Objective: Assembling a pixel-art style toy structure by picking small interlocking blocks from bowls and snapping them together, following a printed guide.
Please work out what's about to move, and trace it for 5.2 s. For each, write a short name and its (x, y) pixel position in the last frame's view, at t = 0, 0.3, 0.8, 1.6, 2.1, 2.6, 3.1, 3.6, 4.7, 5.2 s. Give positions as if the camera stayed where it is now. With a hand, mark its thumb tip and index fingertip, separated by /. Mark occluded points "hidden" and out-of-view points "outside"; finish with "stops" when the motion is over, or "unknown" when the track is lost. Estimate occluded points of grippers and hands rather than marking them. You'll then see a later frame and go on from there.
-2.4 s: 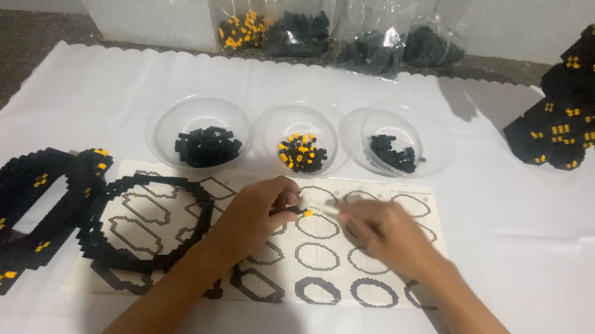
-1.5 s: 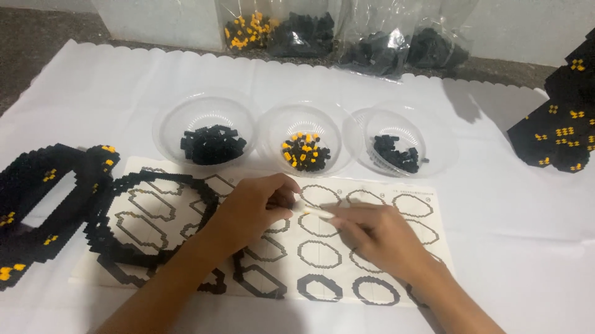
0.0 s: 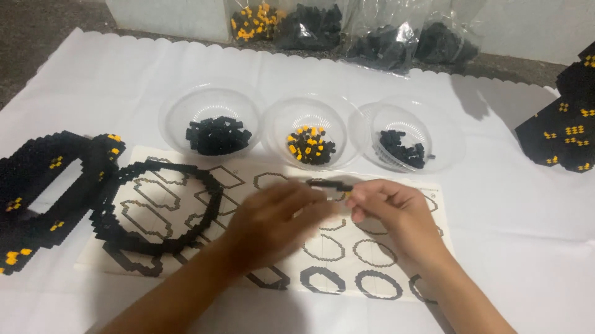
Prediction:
curved black and yellow block strip: (318, 184) (304, 174) (267, 158) (242, 148) (244, 148) (242, 146) (235, 144) (234, 143) stops
left hand: (315, 212)/(334, 213) (344, 220)/(340, 194) (299, 166)/(304, 164) (284, 153)/(279, 150) (287, 154)/(282, 149) (285, 154)/(279, 148) (280, 148)/(274, 146) (279, 146)/(273, 146) (279, 146)/(276, 148) (274, 143)/(270, 144)
right hand: (359, 194)/(346, 194) (365, 189)/(349, 194) (371, 182)/(352, 188) (418, 152)/(392, 165) (416, 152)/(392, 166) (416, 153)/(393, 166) (413, 153)/(391, 168) (416, 153)/(393, 166) (352, 120)/(349, 124) (332, 151)/(321, 136)

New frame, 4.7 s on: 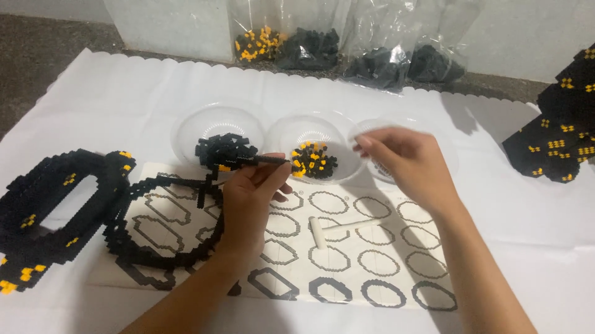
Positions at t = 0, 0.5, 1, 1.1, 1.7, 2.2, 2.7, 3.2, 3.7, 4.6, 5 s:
curved black and yellow block strip: (244, 161) (244, 158) (246, 159) (244, 159) (244, 158) (253, 159) (281, 169) (283, 190) (267, 177) (273, 181) (273, 183)
tiny black block: hidden hidden hidden (319, 158) (332, 148) (317, 176) hidden hidden hidden hidden hidden
left hand: (290, 163)/(286, 164) (284, 159)/(279, 160) (286, 162)/(283, 164) (287, 160)/(281, 161) (286, 159)/(282, 164) (294, 169)/(291, 164) (323, 195)/(315, 182) (331, 209)/(332, 200) (316, 189)/(313, 200) (325, 199)/(321, 195) (325, 196)/(319, 192)
right hand: (358, 139)/(354, 142) (336, 166)/(325, 152) (326, 165)/(320, 153) (326, 161)/(321, 154) (335, 153)/(326, 143) (326, 178)/(320, 175) (339, 219)/(334, 215) (341, 220)/(334, 216) (417, 163)/(413, 159) (411, 169)/(412, 160) (404, 173)/(406, 165)

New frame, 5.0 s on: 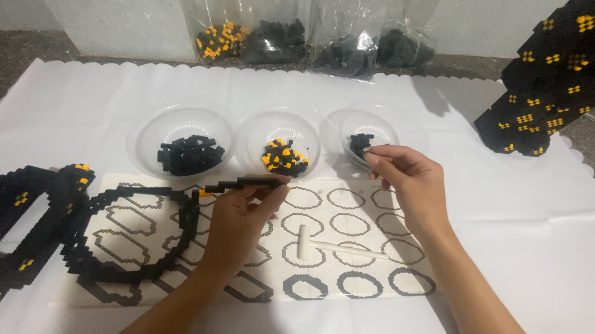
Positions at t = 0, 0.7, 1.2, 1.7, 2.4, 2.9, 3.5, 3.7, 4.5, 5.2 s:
curved black and yellow block strip: (232, 184) (227, 180) (226, 181) (230, 184) (231, 182) (239, 187) (248, 189) (241, 188) (251, 192) (253, 193)
tiny black block: hidden hidden hidden hidden (352, 170) (337, 183) (325, 200) (357, 171) (315, 208) (314, 205)
left hand: (287, 193)/(284, 188) (286, 186)/(280, 188) (278, 188)/(286, 180) (282, 192)/(289, 175) (283, 196)/(288, 182) (288, 200)/(295, 187) (297, 206)/(302, 193) (292, 202)/(296, 188) (301, 207)/(306, 198) (302, 209)/(307, 198)
right hand: (369, 161)/(371, 153) (377, 159)/(380, 147) (376, 156)/(377, 149) (373, 160)/(366, 151) (360, 172)/(354, 159) (346, 186)/(339, 172) (334, 210)/(326, 190) (367, 174)/(364, 160) (324, 213)/(327, 210) (321, 211)/(327, 206)

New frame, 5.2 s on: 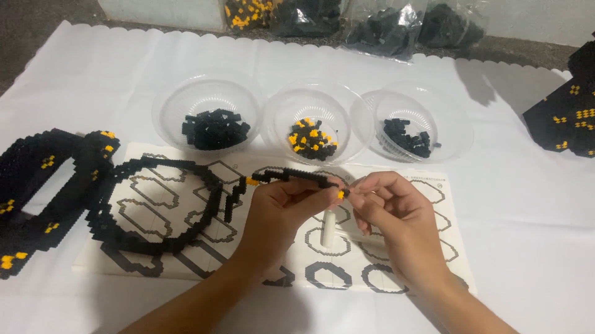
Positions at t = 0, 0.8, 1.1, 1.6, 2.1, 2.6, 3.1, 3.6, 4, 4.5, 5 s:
curved black and yellow block strip: (283, 174) (281, 173) (281, 174) (281, 175) (280, 179) (237, 151) (251, 157) (262, 159) (274, 170) (278, 173) (280, 174)
tiny black block: (347, 192) (345, 193) (344, 193) (343, 194) (342, 197) (326, 203) (353, 185) (380, 167) (345, 188) stops
left hand: (335, 195)/(340, 184) (334, 194)/(339, 185) (331, 193)/(336, 185) (331, 194)/(335, 185) (331, 196)/(339, 188) (292, 155)/(292, 148) (306, 162)/(305, 158) (314, 174)/(317, 166) (331, 184)/(328, 177) (328, 188)/(330, 176) (332, 188)/(332, 174)
right hand: (354, 199)/(360, 195) (352, 200)/(356, 194) (351, 201)/(357, 196) (349, 201)/(349, 193) (346, 201)/(350, 193) (351, 196)/(341, 184) (340, 216)/(323, 208) (386, 164)/(375, 165) (356, 192)/(343, 182) (351, 197)/(345, 181) (350, 196)/(344, 180)

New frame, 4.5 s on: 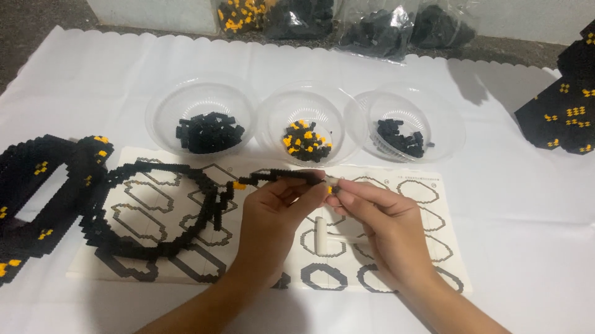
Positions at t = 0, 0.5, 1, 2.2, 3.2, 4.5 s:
left hand: (322, 190)/(323, 178) (326, 190)/(326, 176) (325, 190)/(324, 176) (326, 192)/(325, 180) (326, 193)/(327, 179) (330, 198)/(332, 188)

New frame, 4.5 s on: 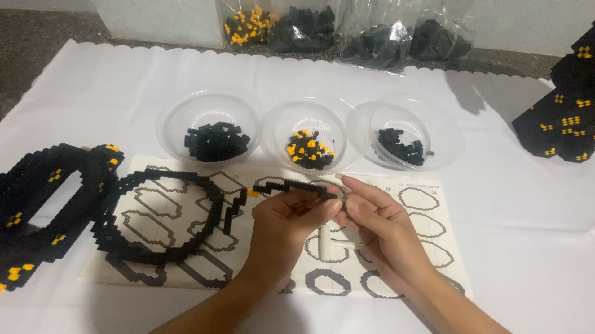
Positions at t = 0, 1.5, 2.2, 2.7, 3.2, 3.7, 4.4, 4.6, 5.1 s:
small white mallet: (342, 244) (341, 248) (339, 211) (339, 199) (342, 192) (343, 197) (343, 193) (347, 187) (346, 215)
curved black and yellow block strip: (284, 186) (308, 208) (300, 206) (300, 205) (300, 205) (301, 204) (301, 205) (302, 204) (300, 200)
tiny black block: (342, 200) (333, 213) (329, 211) (325, 210) (326, 209) (326, 209) stops
left hand: (335, 204)/(336, 195) (306, 208)/(308, 205) (294, 209)/(297, 208) (295, 208)/(297, 204) (296, 207)/(296, 203) (295, 208)/(297, 204) (296, 208)/(299, 203) (296, 208)/(298, 203) (293, 202)/(296, 197)
right hand: (351, 204)/(341, 180) (364, 246)/(359, 246) (368, 219)/(362, 229) (372, 212)/(364, 219) (367, 205)/(365, 213) (373, 209)/(362, 213) (367, 205)/(361, 213) (369, 201)/(367, 210) (374, 219)/(366, 225)

